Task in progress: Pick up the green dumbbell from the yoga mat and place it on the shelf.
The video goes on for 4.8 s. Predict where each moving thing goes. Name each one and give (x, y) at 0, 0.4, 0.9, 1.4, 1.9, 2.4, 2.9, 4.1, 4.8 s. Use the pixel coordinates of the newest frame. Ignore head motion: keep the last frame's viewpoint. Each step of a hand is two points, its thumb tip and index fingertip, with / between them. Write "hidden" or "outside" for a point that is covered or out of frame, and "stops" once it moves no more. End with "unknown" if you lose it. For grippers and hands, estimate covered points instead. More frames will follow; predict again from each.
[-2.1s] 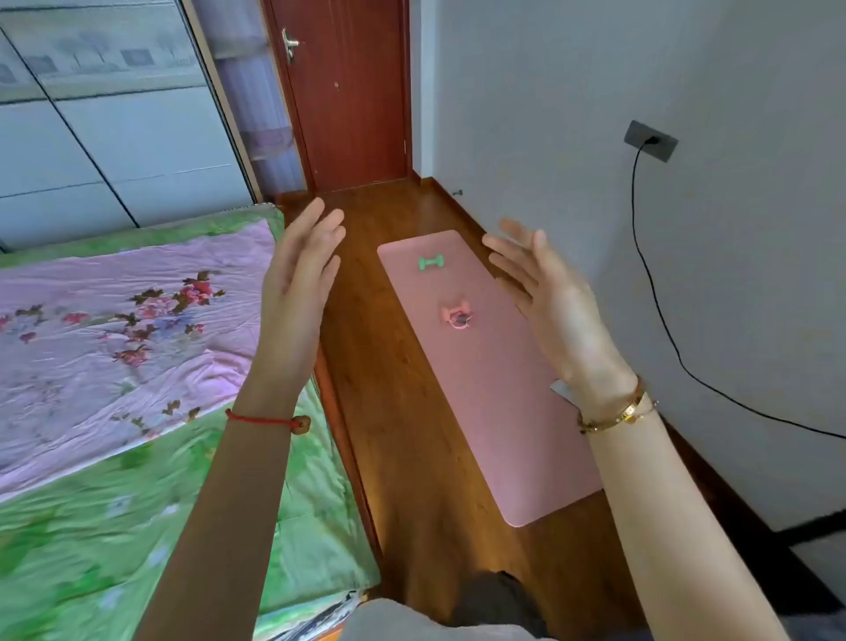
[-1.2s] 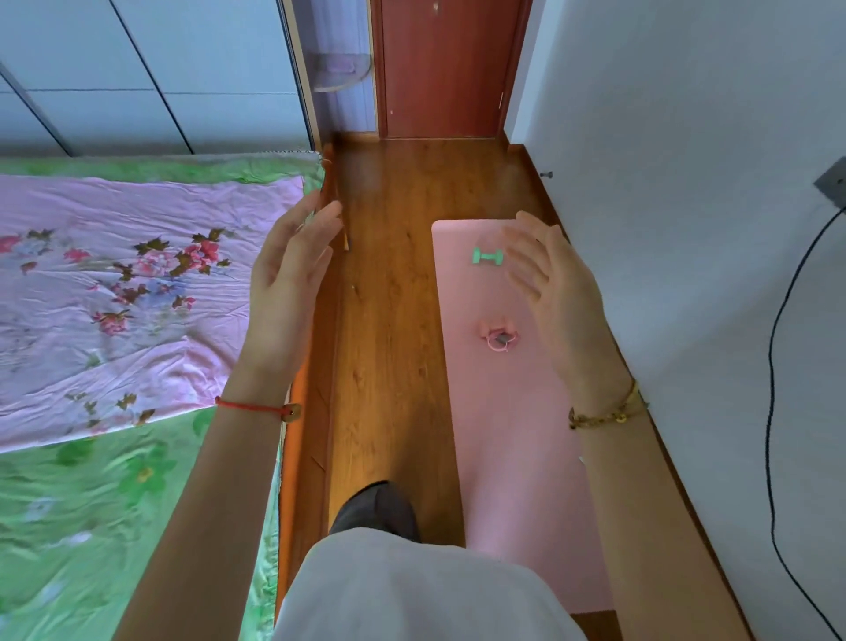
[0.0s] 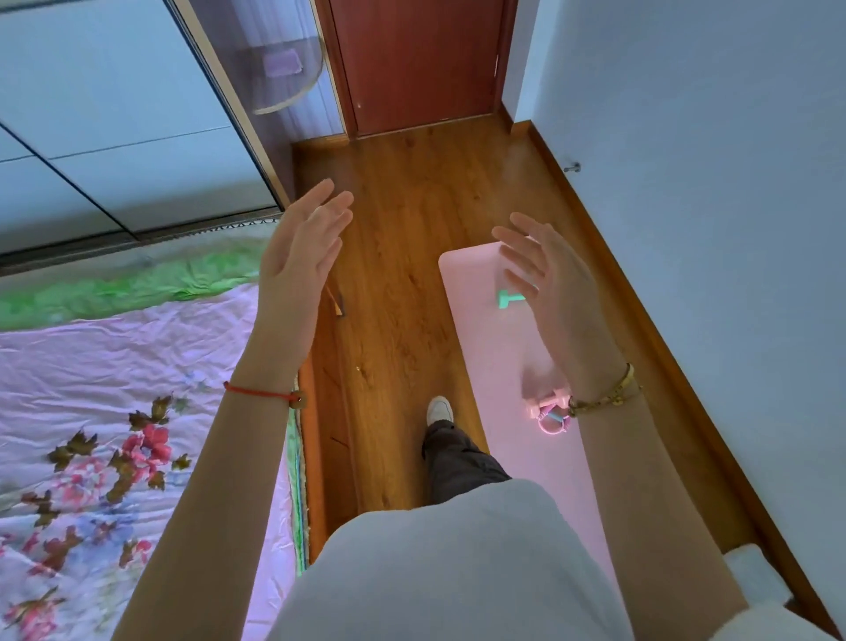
green dumbbell: (513, 299) (513, 299) (513, 299) (513, 299) (513, 299) (513, 299) (513, 299) (518, 296) (531, 234)
left hand: (326, 214)/(337, 185) (408, 31)/(417, 32) outside outside/(538, 5) (543, 26)/(558, 30) (556, 94)/(565, 99) (543, 197)/(545, 203) (508, 300)/(514, 297) (519, 236)/(526, 232)
right hand: (534, 240)/(512, 219) (547, 54)/(529, 81) (591, 55)/(576, 64) (581, 86)/(578, 90) (585, 123)/(581, 125) (592, 177)/(586, 178) (568, 246)/(562, 248) (516, 294)/(513, 293) (527, 230)/(525, 233)

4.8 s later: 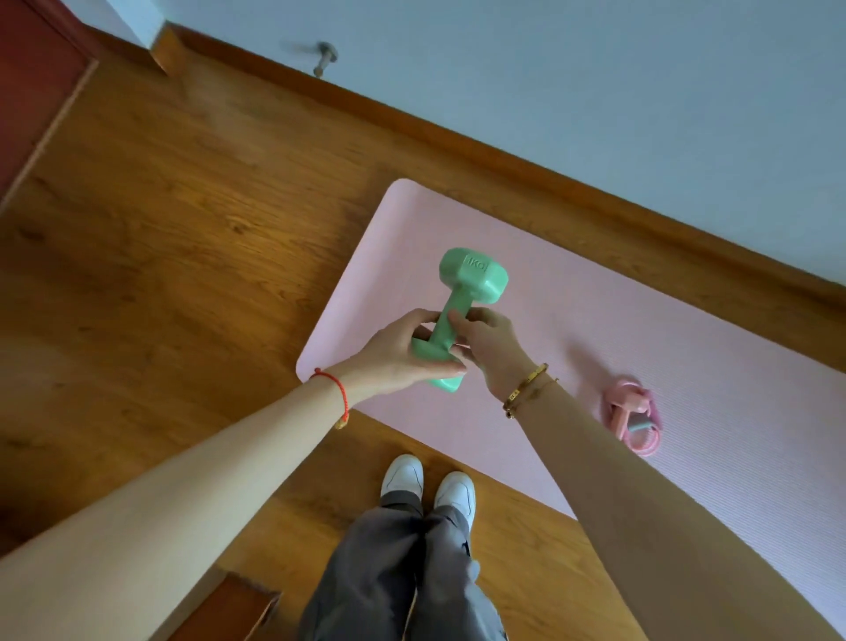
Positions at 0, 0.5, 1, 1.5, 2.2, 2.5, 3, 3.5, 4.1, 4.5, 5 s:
green dumbbell: (456, 315) (499, 349) hidden hidden hidden hidden hidden hidden hidden hidden hidden
left hand: (462, 366)/(450, 325) (570, 584)/(471, 351) unknown

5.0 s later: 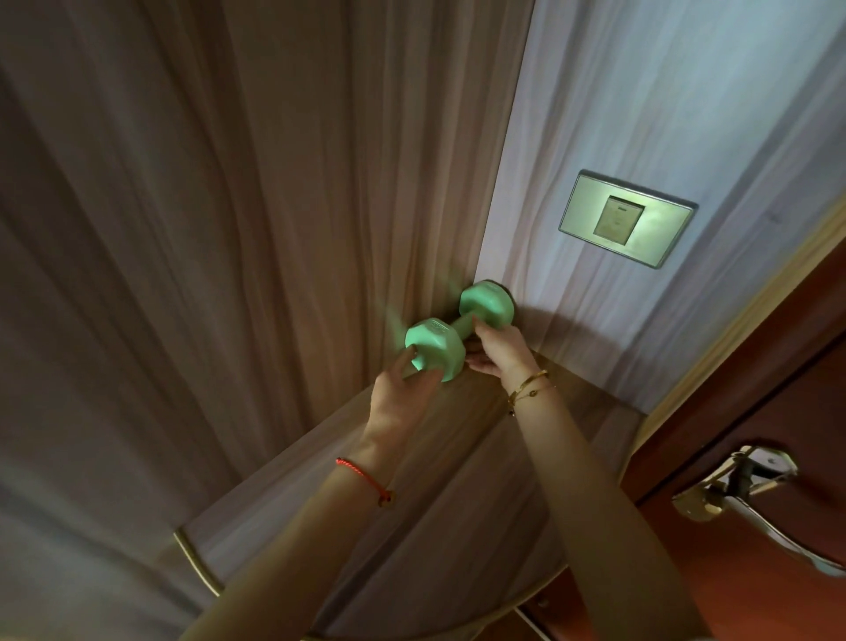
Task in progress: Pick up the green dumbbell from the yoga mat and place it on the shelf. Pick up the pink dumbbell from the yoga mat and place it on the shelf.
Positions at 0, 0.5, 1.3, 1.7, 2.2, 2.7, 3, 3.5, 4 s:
left hand: (437, 370)/(420, 350) (457, 377)/(442, 361) (507, 440)/(524, 400) outside unknown
right hand: (472, 321)/(466, 336) (501, 330)/(508, 317) (679, 513)/(657, 469) outside unknown

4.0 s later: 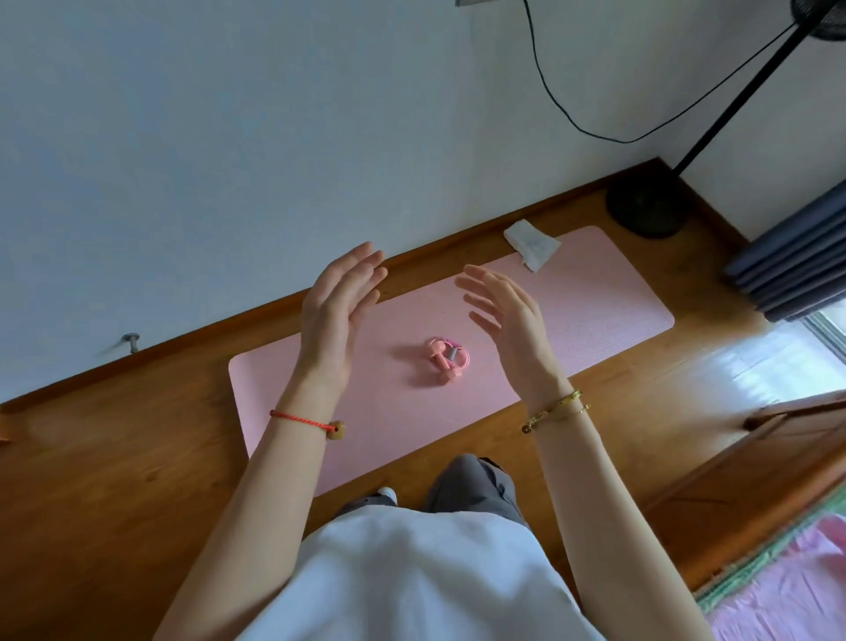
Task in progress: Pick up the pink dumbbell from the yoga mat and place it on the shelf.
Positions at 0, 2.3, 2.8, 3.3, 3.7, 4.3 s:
pink dumbbell: (442, 362) (442, 360) (442, 345) (449, 302) (454, 272) (324, 341)
right hand: (488, 273)/(465, 273) (439, 357)/(446, 361) (436, 343)/(441, 343) (438, 300)/(447, 304) (442, 272)/(446, 270) (310, 332)/(316, 331)

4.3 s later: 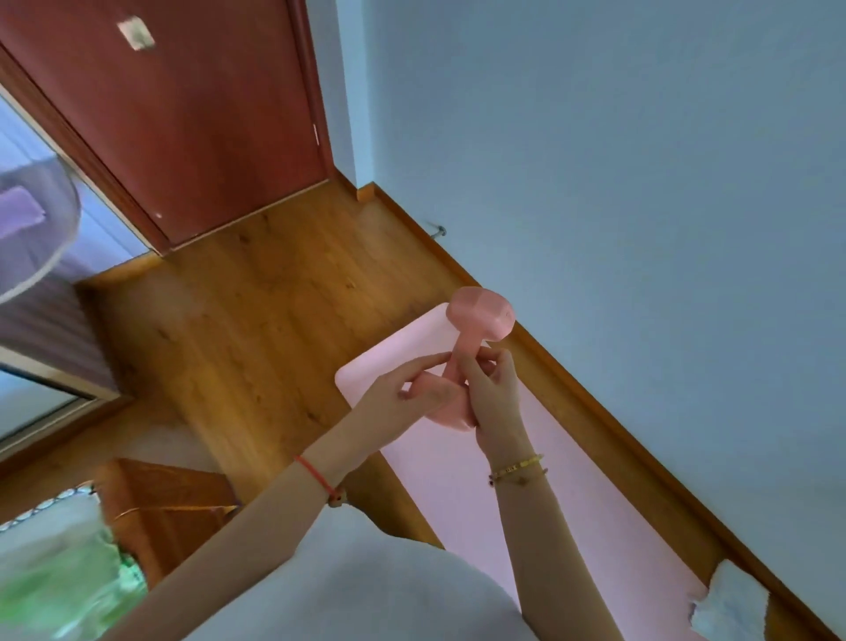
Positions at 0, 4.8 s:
pink dumbbell: (461, 357) outside
left hand: (443, 395)/(453, 365) outside

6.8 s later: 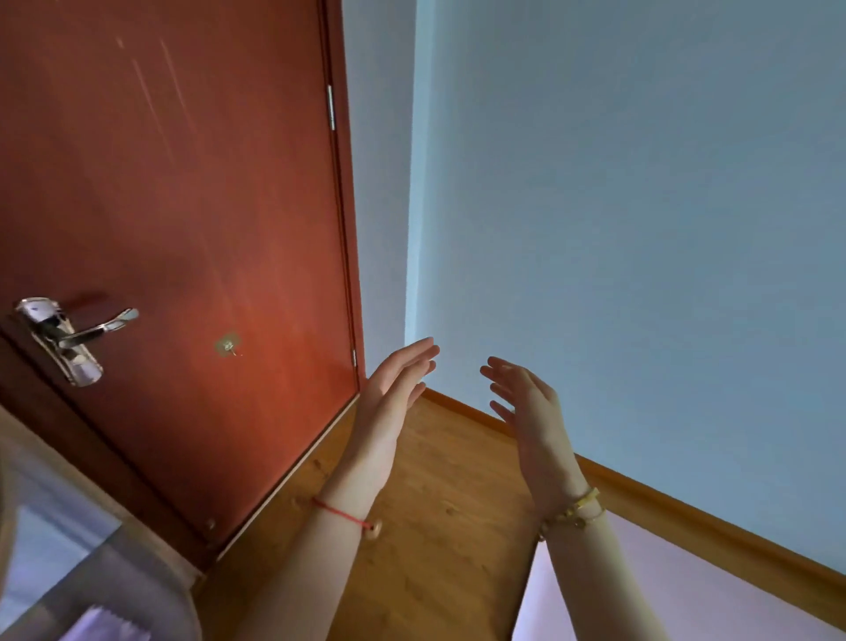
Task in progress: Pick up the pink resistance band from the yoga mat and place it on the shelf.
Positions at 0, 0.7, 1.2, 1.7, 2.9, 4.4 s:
left hand: (426, 356)/(437, 340) outside outside outside outside outside
right hand: (510, 366)/(486, 359) outside outside outside outside outside

